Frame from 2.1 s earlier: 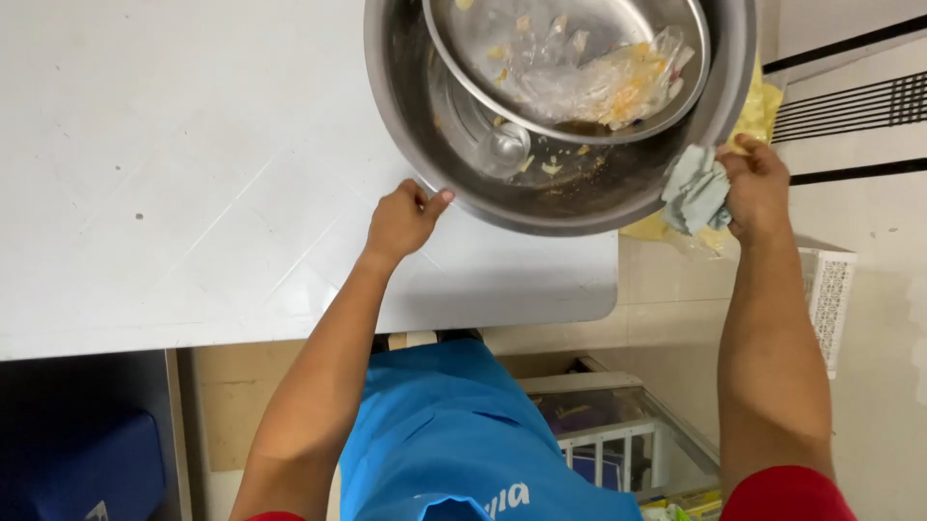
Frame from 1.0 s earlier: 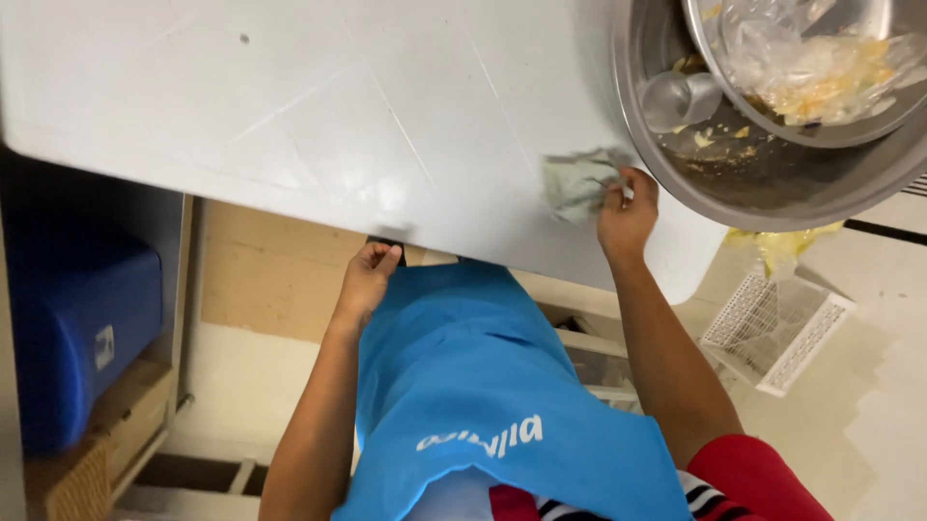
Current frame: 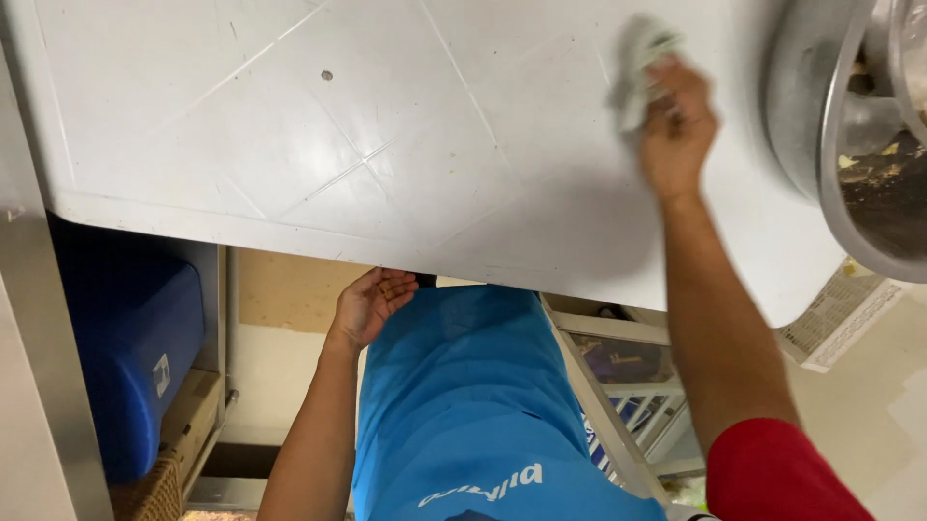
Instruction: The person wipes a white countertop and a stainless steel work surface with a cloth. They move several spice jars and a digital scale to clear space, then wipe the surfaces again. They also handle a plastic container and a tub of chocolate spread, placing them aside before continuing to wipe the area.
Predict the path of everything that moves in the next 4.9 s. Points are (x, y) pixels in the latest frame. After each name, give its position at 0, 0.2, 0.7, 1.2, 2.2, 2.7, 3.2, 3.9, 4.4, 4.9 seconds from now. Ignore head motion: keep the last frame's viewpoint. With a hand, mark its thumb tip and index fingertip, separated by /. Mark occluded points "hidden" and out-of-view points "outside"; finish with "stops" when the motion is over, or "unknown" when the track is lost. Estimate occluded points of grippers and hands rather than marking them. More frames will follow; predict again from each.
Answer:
pale grey-green cloth: (646, 72) (620, 50) (659, 187) (568, 302) (716, 330) (711, 113) (427, 269) (519, 299) outside outside
left hand: (381, 266)/(406, 272) (371, 268)/(403, 281) (471, 224)/(472, 195) (618, 253)/(624, 241) (544, 308)/(550, 301) (464, 279)/(477, 288) (403, 269)/(432, 268) (420, 266)/(433, 265) outside outside
right hand: (664, 96)/(651, 71) (601, 77)/(624, 44) (655, 205)/(664, 187) (550, 300)/(557, 283) (691, 331)/(705, 307) (683, 130)/(711, 98) (419, 315)/(393, 305) (513, 304)/(494, 304) outside outside

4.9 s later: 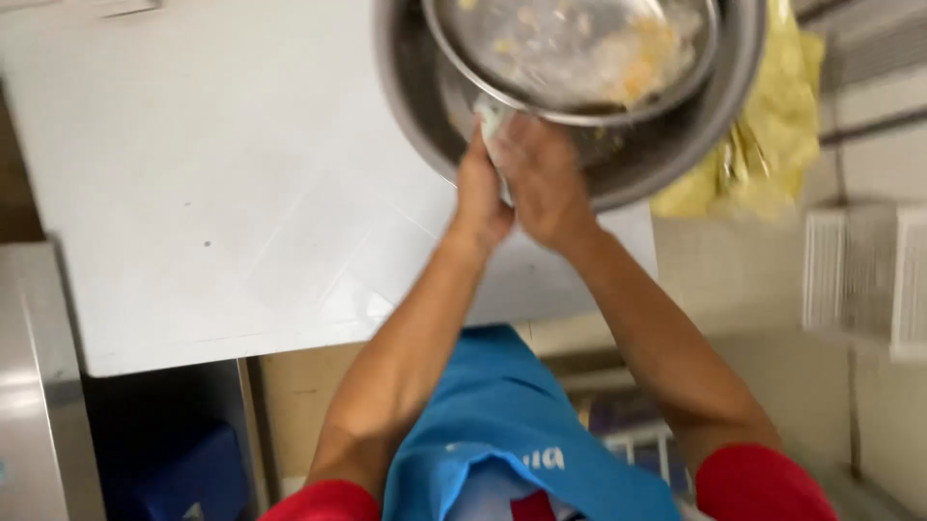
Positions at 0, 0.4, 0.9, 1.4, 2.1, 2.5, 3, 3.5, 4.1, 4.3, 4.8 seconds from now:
pale grey-green cloth: (495, 133) (512, 202) (357, 332) (113, 436) outside outside outside outside outside outside outside
left hand: (483, 115)/(521, 116) (351, 299)/(357, 257) (300, 483)/(285, 467) outside outside outside outside outside outside outside outside
right hand: (512, 179)/(491, 142) (568, 165)/(518, 148) (357, 298)/(361, 285) (116, 407)/(119, 384) outside outside outside outside outside outside outside

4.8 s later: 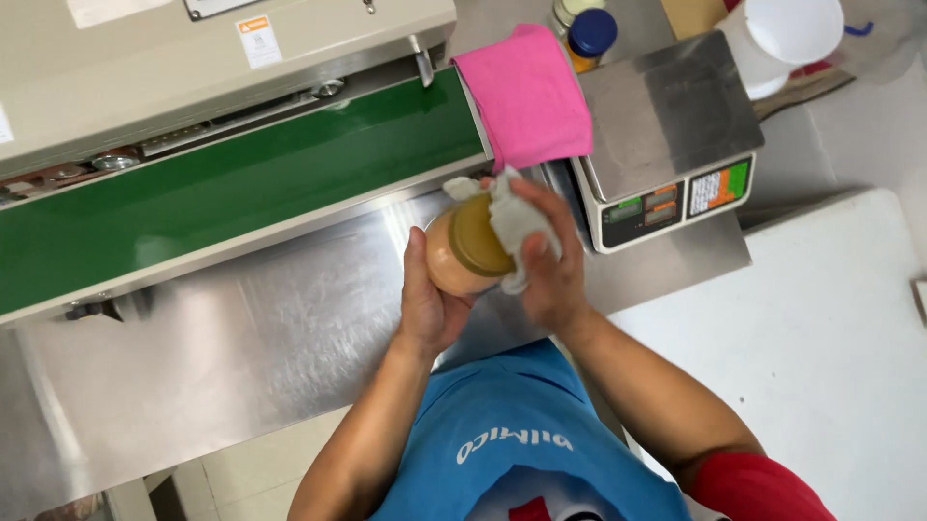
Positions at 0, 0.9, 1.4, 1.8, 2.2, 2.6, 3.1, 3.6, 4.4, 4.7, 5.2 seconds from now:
pale grey-green cloth: (519, 224) (513, 286) (561, 234) outside outside outside (598, 83) (446, 193) (585, 17) outside (507, 130)
gold-lidded jar of peach powder: (471, 246) (467, 268) (415, 224) (382, 117) stops
cream-lidded jar of pale powder: (571, 10) (571, 10) (571, 10) (571, 10) outside outside (561, 169) (475, 256) (280, 158) stops
blue-lidded jar of orange powder: (587, 41) (587, 41) (587, 41) (587, 41) (587, 41) (587, 41) (587, 41) (587, 41) (576, 43) outside (537, 213)
left hand: (410, 221)/(474, 210) (507, 290)/(432, 234) (460, 242)/(367, 200) (426, 127)/(329, 98) (432, 185)/(356, 163) (572, 119)/(546, 93) (554, 172)/(504, 133) (504, 281)/(437, 212) (342, 177)/(214, 163) (451, 211)/(424, 184) (509, 252)/(486, 159)
right hand: (539, 239)/(513, 178) (501, 246)/(490, 240) (556, 217)/(551, 197) outside outside outside (584, 58)/(580, 72) (449, 172)/(427, 175) (575, 36)/outside outside (547, 107)/(512, 96)

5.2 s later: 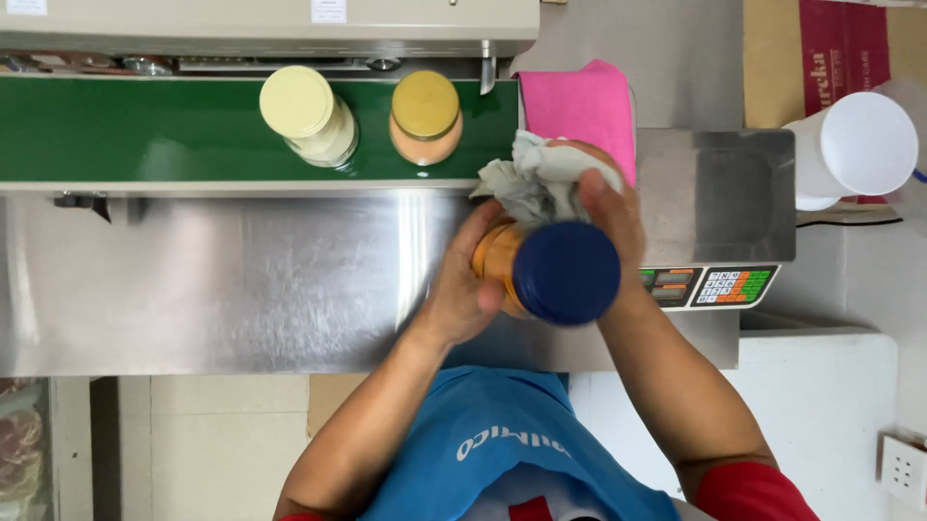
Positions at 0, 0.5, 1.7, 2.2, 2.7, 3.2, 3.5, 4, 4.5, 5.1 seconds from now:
pale grey-green cloth: (543, 174) (454, 195) (440, 311) (502, 317) (502, 317) (508, 307) (764, 215) (764, 142) (765, 177) (574, 325)
blue-lidded jar of orange powder: (545, 268) (455, 266) (228, 187) (209, 148) (196, 152) stops
left hand: (504, 304)/(513, 192) (509, 342)/(412, 226) (274, 202)/(180, 167) (268, 155)/(221, 123) (496, 242)/(491, 217) (504, 311)/(503, 279) (610, 271)/(594, 230) (623, 257)/(601, 223) (628, 257)/(603, 223) (569, 288)/(547, 257)
right hand: (591, 172)/(560, 144) (503, 210)/(472, 187) (430, 302)/(419, 282) (586, 313)/(585, 295) (697, 306)/(682, 306) (521, 331)/(516, 315) (768, 232)/(779, 219) (739, 138)/(750, 116) (734, 180)/(745, 157) (775, 244)/(809, 240)

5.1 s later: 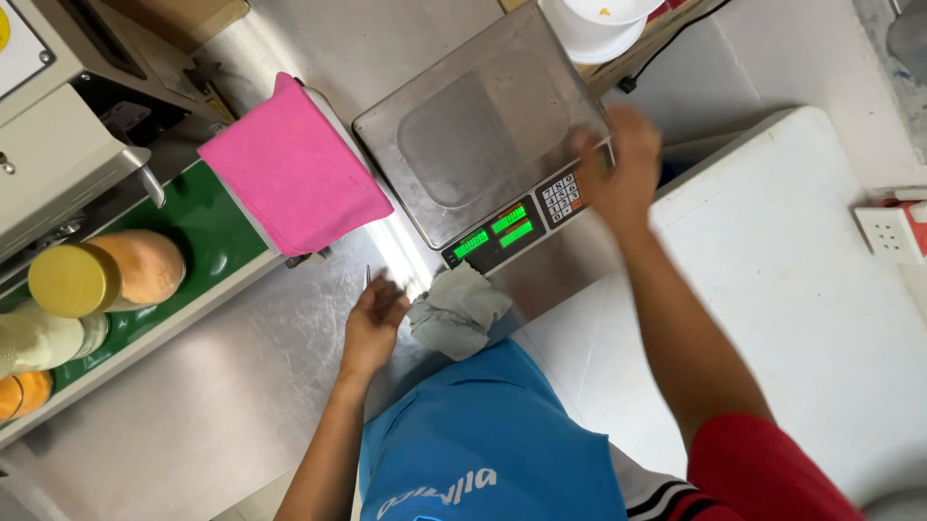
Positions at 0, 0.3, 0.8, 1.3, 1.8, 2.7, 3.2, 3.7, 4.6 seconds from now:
pale grey-green cloth: (458, 311) (458, 311) (458, 311) (458, 311) (458, 311) (454, 304) (446, 274) stops
gold-lidded jar of peach powder: (106, 274) (106, 274) (106, 274) (106, 274) (106, 274) (106, 274) (106, 274) (139, 282) (470, 63)
cream-lidded jar of pale powder: (41, 339) (41, 339) (41, 339) (41, 339) (41, 339) (41, 339) (41, 339) (8, 342) (405, 108)
digital scale: (485, 142) (486, 137) (491, 142) (464, 114) outside (358, 1) stops
left hand: (409, 297)/(384, 273) (429, 306)/(417, 283) (439, 293)/(423, 271) (447, 262)/(411, 222) (375, 328)/(366, 304) (357, 335)/(341, 308) (39, 368)/outside (40, 328)/outside (436, 133)/(365, 76)
right hand: (578, 132)/(609, 107) (566, 64)/(561, 82) (626, 120)/(630, 129) (539, 184)/(551, 186) (460, 45)/(469, 49) (419, 334)/(399, 296) (133, 339)/(93, 249) (151, 319)/(95, 253) (460, 93)/(480, 21)

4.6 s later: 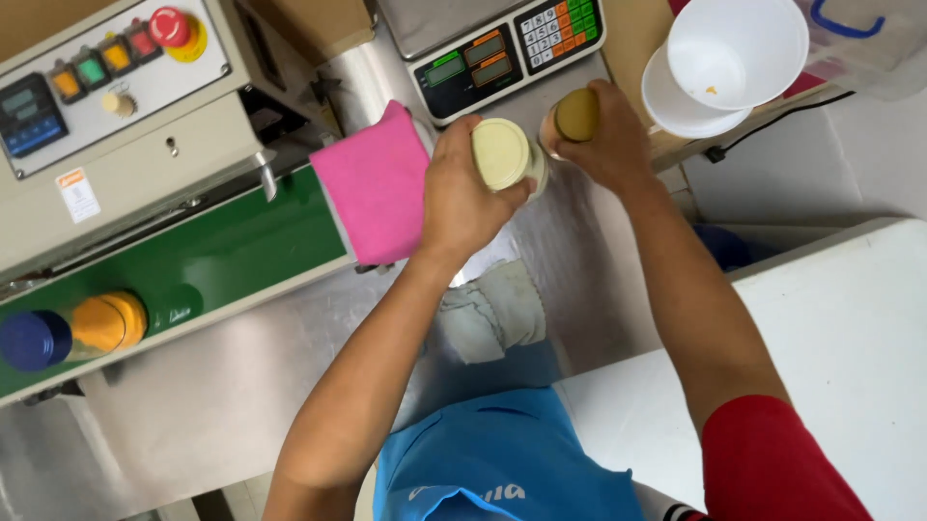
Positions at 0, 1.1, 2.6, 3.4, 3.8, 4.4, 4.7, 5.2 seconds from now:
gold-lidded jar of peach powder: (572, 122) (547, 106) stops
cream-lidded jar of pale powder: (507, 156) (491, 133) stops
blue-lidded jar of orange powder: (71, 331) (71, 331) (619, 148) (598, 108) stops
white plastic tub: (734, 51) (734, 51) (734, 51) (725, 74) (663, 204) (700, 443) outside outside
left hand: (531, 184)/(479, 123) (137, 298)/(34, 323) (467, 353)/(461, 305) (509, 326)/(502, 289) (560, 327)/(521, 249) (534, 391)/(536, 332) (510, 407)/(504, 361) (579, 482)/(572, 434)
right hand: (556, 147)/(590, 86) (551, 256)/(573, 222) (582, 173)/(640, 130) (741, 102)/(755, 90) (704, 233)/(729, 202) outside/(718, 520) outside outside

